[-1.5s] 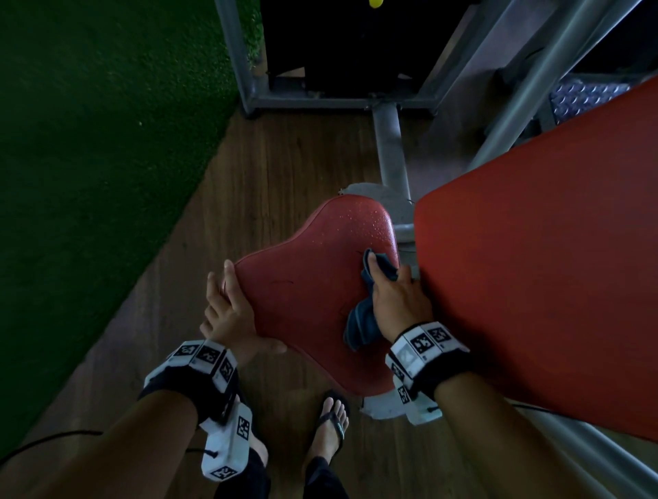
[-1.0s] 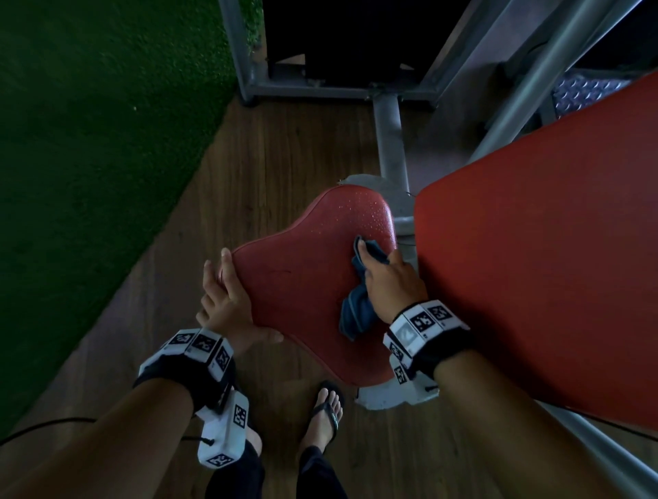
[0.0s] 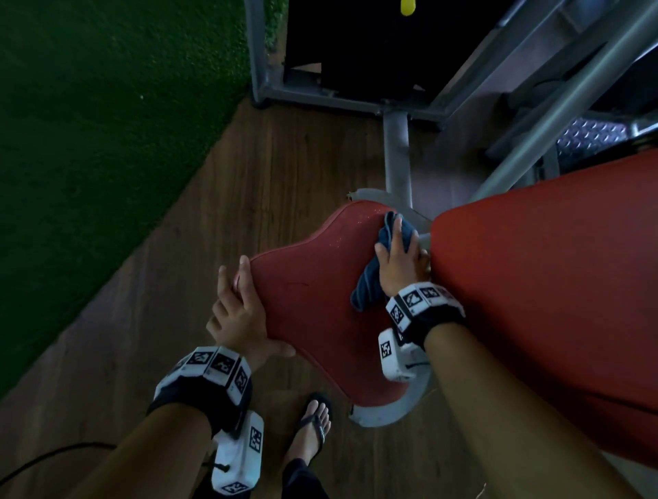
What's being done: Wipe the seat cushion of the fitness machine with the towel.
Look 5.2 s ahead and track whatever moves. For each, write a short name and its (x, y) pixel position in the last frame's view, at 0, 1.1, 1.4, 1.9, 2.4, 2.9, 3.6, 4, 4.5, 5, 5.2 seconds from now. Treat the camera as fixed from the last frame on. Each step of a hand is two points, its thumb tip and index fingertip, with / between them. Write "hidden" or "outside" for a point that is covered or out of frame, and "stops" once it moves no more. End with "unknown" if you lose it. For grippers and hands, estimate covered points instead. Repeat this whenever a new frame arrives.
blue towel: (376, 265) (376, 247) (379, 284) (380, 273) (383, 307) (383, 328) (380, 379) (368, 389) (350, 386) (352, 414) (356, 406)
left hand: (298, 352)/(241, 257) (296, 351)/(240, 257) (297, 350)/(240, 255) (297, 353)/(242, 254) (296, 352)/(245, 253) (294, 353)/(249, 255) (297, 351)/(249, 256) (300, 351)/(247, 257) (244, 315)/(232, 271) (280, 353)/(241, 271) (282, 344)/(230, 274)
right hand: (380, 243)/(400, 219) (389, 218)/(408, 208) (391, 263)/(414, 255) (403, 244)/(405, 242) (405, 284)/(416, 272) (405, 302)/(410, 298) (410, 358)/(416, 351) (402, 380)/(408, 376) (386, 389)/(394, 398) (361, 373)/(379, 344) (362, 376)/(373, 342)

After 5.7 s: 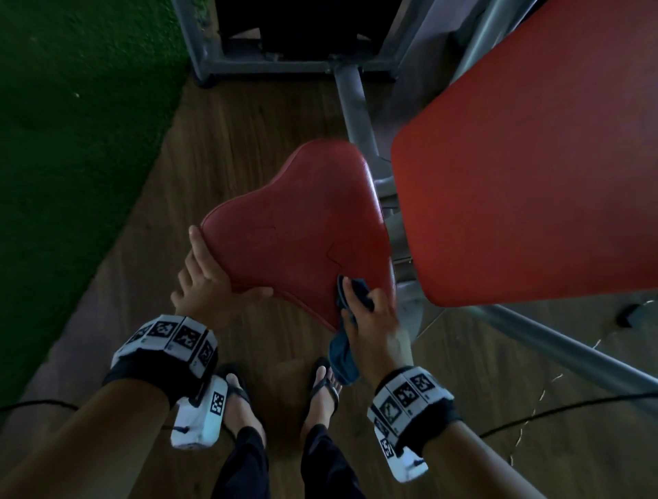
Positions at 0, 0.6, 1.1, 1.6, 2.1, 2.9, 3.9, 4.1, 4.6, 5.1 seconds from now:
blue towel: (345, 330) (342, 313) (344, 298) (343, 294) (312, 289) (330, 287) (295, 295) (274, 311) (310, 320) (274, 303)
left hand: (279, 290)/(194, 227) (277, 288)/(189, 230) (276, 287)/(188, 229) (273, 287)/(186, 229) (274, 291)/(187, 229) (295, 305)/(246, 266) (322, 308)/(288, 286) (286, 312)/(250, 306) (329, 315)/(292, 306) (281, 283)/(239, 293)
right hand: (345, 309)/(348, 276) (335, 289)/(332, 257) (336, 270)/(328, 239) (336, 269)/(333, 237) (306, 268)/(301, 235) (350, 253)/(351, 221) (354, 276)/(393, 247) stops

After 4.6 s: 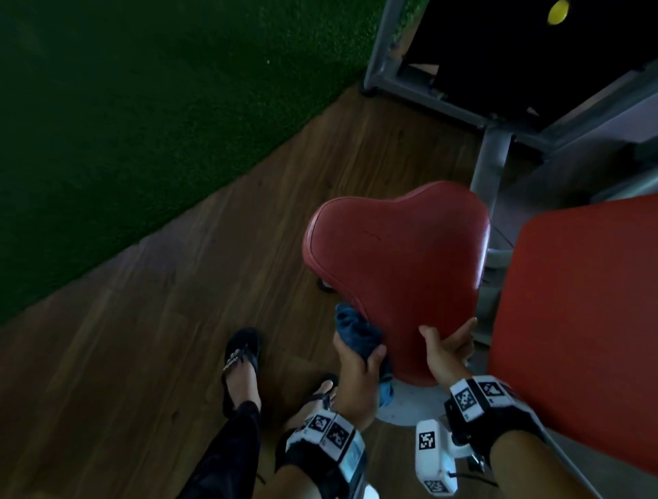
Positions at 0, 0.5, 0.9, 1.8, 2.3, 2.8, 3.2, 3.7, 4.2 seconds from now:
blue towel: (362, 339) (342, 305) (320, 234) (321, 250) (358, 211) (361, 210) (382, 207) (415, 200) (481, 203)
left hand: (382, 345)/(353, 316) (362, 291)/(316, 279) (353, 264)/(341, 230) (335, 259)/(312, 223) (376, 208)/(379, 201) (382, 212)/(379, 207) (393, 212)/(396, 203) (420, 207)/(419, 180) (486, 219)/(492, 206)
right hand: (422, 325)/(474, 317) (421, 323)/(475, 317) (422, 323)/(476, 317) (429, 313)/(474, 316) (425, 306)/(479, 322) stops

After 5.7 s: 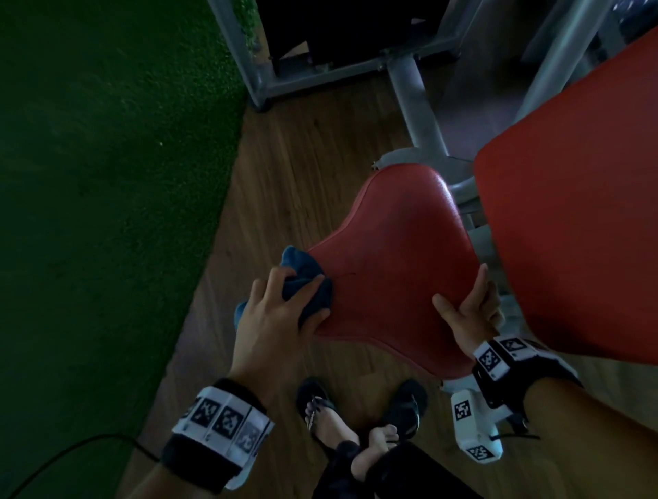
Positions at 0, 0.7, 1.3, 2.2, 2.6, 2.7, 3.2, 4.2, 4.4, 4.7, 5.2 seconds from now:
blue towel: (298, 283) (301, 286) (313, 279) (323, 279) (360, 315) (360, 313) (342, 246) (394, 249) (388, 271) (410, 305) (415, 334)
left hand: (323, 313)/(319, 282) (338, 310)/(332, 280) (349, 306)/(343, 273) (369, 294)/(358, 256) (397, 357)/(410, 312) (387, 356)/(408, 317) (394, 266)/(387, 225) (418, 260)/(420, 219) (410, 280)/(411, 236) (445, 332)/(442, 280) (327, 327)/(315, 289)
right hand: (433, 296)/(485, 265) (432, 293)/(486, 266) (433, 295)/(487, 266) (433, 295)/(486, 265) (430, 294)/(484, 264) (431, 295)/(484, 265) (429, 293)/(486, 265) (448, 291)/(485, 262) (459, 304)/(486, 270) (469, 363)/(486, 327) (388, 370)/(408, 297)

